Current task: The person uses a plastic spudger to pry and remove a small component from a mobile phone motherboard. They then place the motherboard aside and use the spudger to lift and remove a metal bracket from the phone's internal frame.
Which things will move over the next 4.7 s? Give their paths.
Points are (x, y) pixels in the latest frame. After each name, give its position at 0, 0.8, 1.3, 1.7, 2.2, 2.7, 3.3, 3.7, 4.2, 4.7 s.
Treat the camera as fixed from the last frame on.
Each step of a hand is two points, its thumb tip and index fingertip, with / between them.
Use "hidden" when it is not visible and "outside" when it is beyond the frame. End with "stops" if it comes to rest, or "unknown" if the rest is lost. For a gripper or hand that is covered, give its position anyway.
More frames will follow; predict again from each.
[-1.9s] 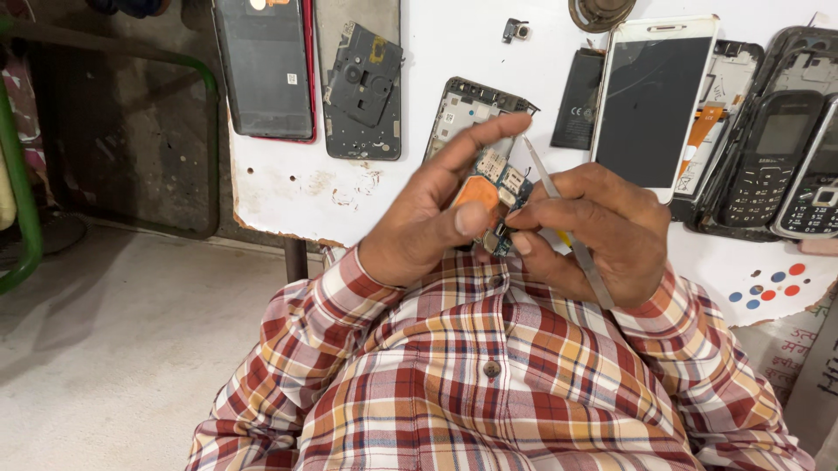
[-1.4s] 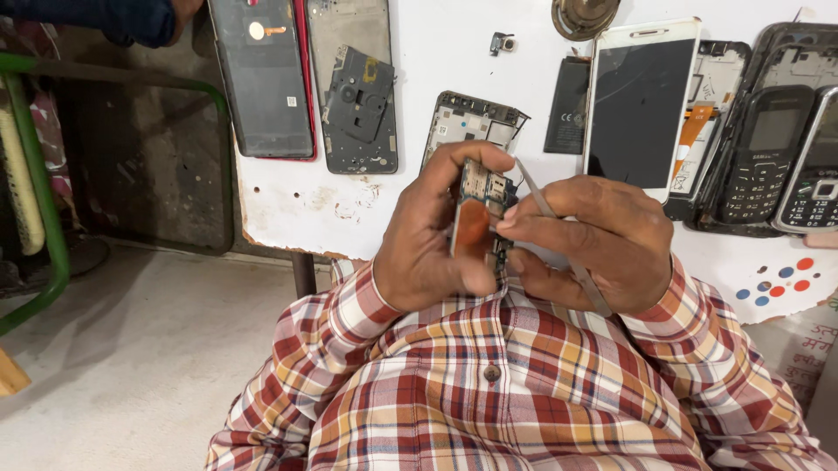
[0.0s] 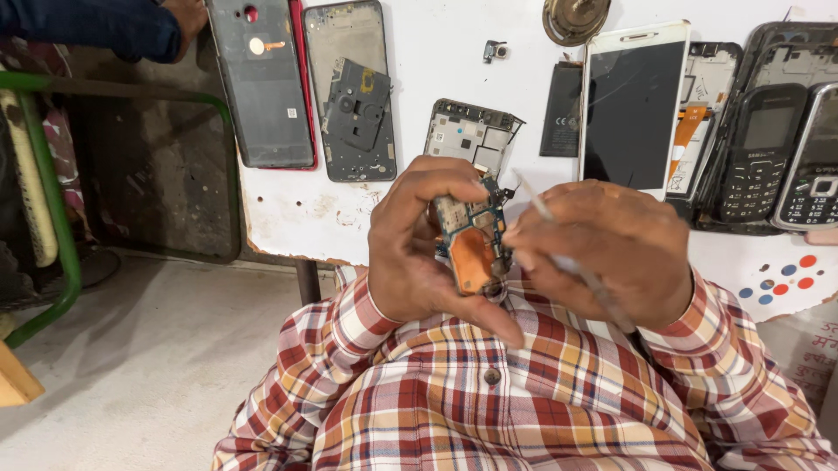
blue phone motherboard with copper patch: (471, 237) (495, 241) (494, 242) (500, 233) (505, 223) (496, 227) (504, 222) (464, 207) (453, 215) (455, 227)
silver metal tweezers: (574, 254) (549, 216) (549, 215) (544, 204) (546, 199) (543, 200) (545, 197) (554, 189) (553, 205) (541, 216)
left hand: (509, 342)/(473, 195) (538, 311)/(508, 228) (539, 302)/(515, 224) (525, 279)/(519, 227) (517, 261)/(517, 226) (529, 267)/(507, 218) (525, 259)/(516, 212) (511, 280)/(463, 162) (474, 304)/(450, 165) (487, 317)/(458, 189)
right hand: (516, 256)/(519, 236) (522, 254)/(517, 228) (522, 253)/(518, 229) (518, 233)/(515, 217) (514, 230)/(515, 211) (519, 230)/(518, 215) (526, 219)/(511, 206) (534, 203)/(512, 177) (496, 244)/(507, 217) (493, 256)/(504, 220)

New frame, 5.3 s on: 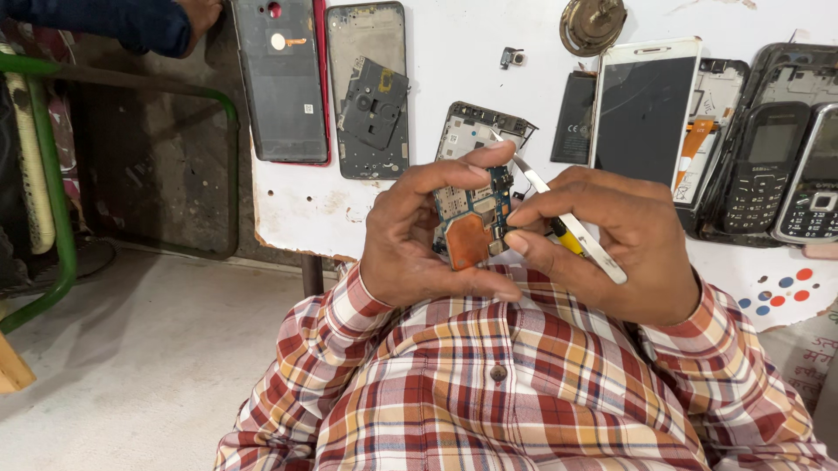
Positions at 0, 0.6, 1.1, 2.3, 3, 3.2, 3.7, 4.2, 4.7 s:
blue phone motherboard with copper patch: (473, 216) (476, 205) (453, 215) (430, 149) (466, 160) (475, 158) (483, 166) (488, 171) (485, 165)
silver metal tweezers: (560, 209) (564, 198) (562, 186) (557, 47) (531, 167) (537, 157) (552, 155) (566, 146) (550, 152)
tiny camera module with gold flex tab: hidden hidden (531, 222) hidden (527, 52) stops
left hand: (504, 299)/(479, 185) (500, 260)/(482, 148) (480, 229)/(471, 188) (396, 152)/(396, 97) (432, 160)/(440, 111) (446, 166)/(445, 117) (452, 181)/(443, 134) (461, 187)/(450, 149) (449, 174)/(440, 139)
right hand: (523, 243)/(517, 219) (529, 226)/(528, 211) (545, 227)/(547, 209) (555, 90)/(546, 74) (505, 205)/(501, 180) (521, 191)/(514, 176) (529, 195)/(526, 174) (534, 184)/(538, 166) (514, 214)/(523, 159)

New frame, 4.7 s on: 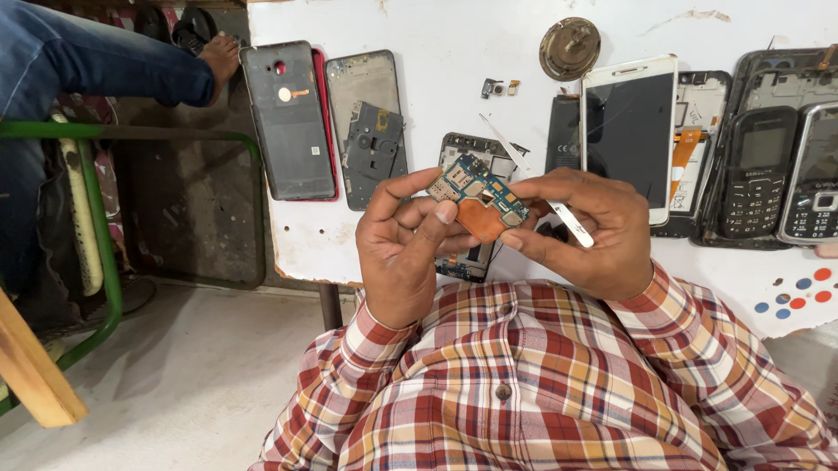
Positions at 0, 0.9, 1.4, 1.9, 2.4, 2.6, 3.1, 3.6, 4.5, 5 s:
blue phone motherboard with copper patch: (478, 196) (480, 196) (520, 189) (509, 195) (500, 199) (496, 199) (502, 191) (492, 203) (485, 192) (486, 197)
silver metal tweezers: (537, 181) (565, 157) (569, 169) (552, 175) (522, 183) (516, 184) (529, 185) (523, 209) stops
left hand: (445, 207)/(436, 175) (450, 211)/(438, 168) (460, 220)/(472, 199) (449, 207)/(469, 206) (441, 206)/(456, 196) (439, 204)/(455, 191) (463, 219)/(461, 187) (437, 200)/(459, 193) (446, 206)/(449, 169) (474, 235)/(453, 172)
right hand: (509, 240)/(512, 189) (518, 217)/(523, 185) (568, 187)/(559, 197) (559, 195)/(548, 210) (547, 206)/(518, 212) (545, 207)/(513, 208) (545, 200)/(518, 207) (527, 223)/(512, 227) (517, 217)/(498, 216) (513, 218)/(504, 225)

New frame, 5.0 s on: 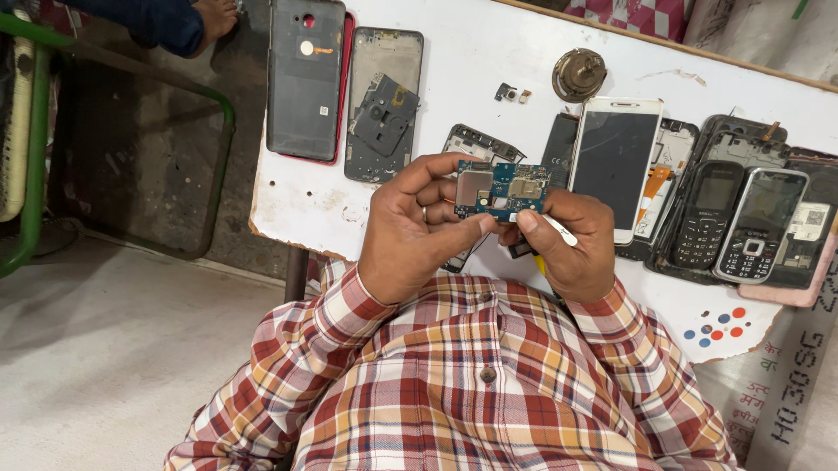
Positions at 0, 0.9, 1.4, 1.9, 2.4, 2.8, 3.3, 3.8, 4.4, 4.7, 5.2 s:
blue phone motherboard with copper patch: (501, 190) (495, 189) (498, 191) (494, 187) (514, 176) (511, 178) (481, 191) (458, 210) (469, 217) (461, 210) (459, 210)
silver metal tweezers: (526, 208) (527, 204) (529, 195) (531, 186) (549, 186) (548, 188) (525, 210) (502, 201) (503, 183) (498, 183) (494, 185)
left hand: (487, 223)/(476, 159) (473, 206)/(470, 147) (466, 193)/(470, 145) (464, 190)/(464, 140) (445, 183)/(455, 134) (468, 199)/(462, 146) (453, 203)/(446, 165) (433, 211)/(429, 201) (434, 215)/(435, 204) (435, 207)/(423, 191) (438, 204)/(420, 164)
right hand: (523, 215)/(509, 221) (523, 211)/(507, 219) (560, 191)/(510, 207) (550, 199)/(521, 211) (551, 196)/(535, 209) (551, 197)/(534, 210) (503, 227)/(511, 233) (491, 213)/(484, 194) (506, 209)/(490, 191) (520, 208)/(490, 195) (505, 208)/(481, 201)

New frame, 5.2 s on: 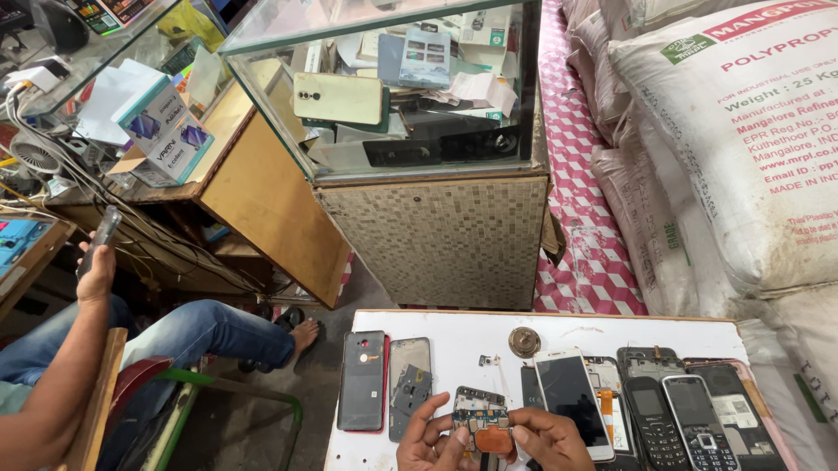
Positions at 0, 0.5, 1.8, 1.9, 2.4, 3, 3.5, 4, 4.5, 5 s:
blue phone motherboard with copper patch: (483, 432) (495, 417) (490, 404) (492, 403) (491, 408) (494, 409) (494, 412) (491, 412) (486, 406) (494, 399)
silver metal tweezers: (508, 408) (511, 389) (503, 376) (503, 375) (500, 379) (500, 379) (502, 383) (502, 384) (497, 379) (502, 373)
left hand: (463, 425)/(447, 397) (467, 422)/(467, 404) (458, 394)/(467, 389) (462, 398)/(472, 394) (457, 391)/(477, 398) (463, 400)/(473, 383) (473, 410)/(474, 388) (468, 406)/(468, 391) (462, 403)/(463, 385) (487, 421)/(475, 377)
right hand: (520, 426)/(503, 425) (519, 414)/(520, 430) (512, 398)/(507, 414) (512, 397)/(506, 411) (515, 399)/(505, 410) (519, 397)/(508, 417) (520, 398)/(510, 412) (527, 403)/(510, 407) (512, 409)/(506, 416) (515, 400)/(509, 406)

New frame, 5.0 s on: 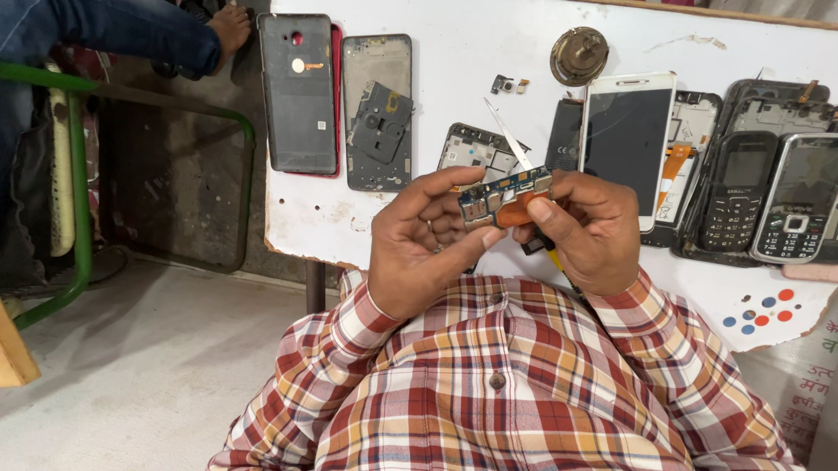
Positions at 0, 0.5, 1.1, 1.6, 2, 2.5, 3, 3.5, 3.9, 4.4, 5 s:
blue phone motherboard with copper patch: (505, 200) (479, 195) (501, 209) (496, 194) (510, 218) (489, 195) (490, 194) (508, 204) (482, 190) (378, 170) (374, 182)
silver metal tweezers: (522, 158) (531, 150) (532, 170) (527, 165) (527, 170) (519, 164) (522, 172) (530, 166) (551, 159) (612, 123) (593, 119)
left hand: (492, 233)/(480, 167) (466, 211)/(468, 190) (443, 217)/(460, 178) (455, 202)/(453, 192) (510, 256)/(517, 234) (492, 227)/(499, 208) (482, 215)/(498, 209) (500, 230)/(511, 219) (465, 218)/(456, 227) (365, 185)/(345, 152) (362, 201)/(345, 155)
right hand: (538, 203)/(523, 206) (543, 207)/(526, 188) (536, 208)/(539, 215) (520, 222)/(521, 208) (540, 193)/(528, 200) (539, 206)/(521, 203) (539, 201)/(532, 210) (527, 206)/(531, 199) (545, 203)/(532, 187) (617, 178)/(597, 164) (602, 172)/(585, 162)

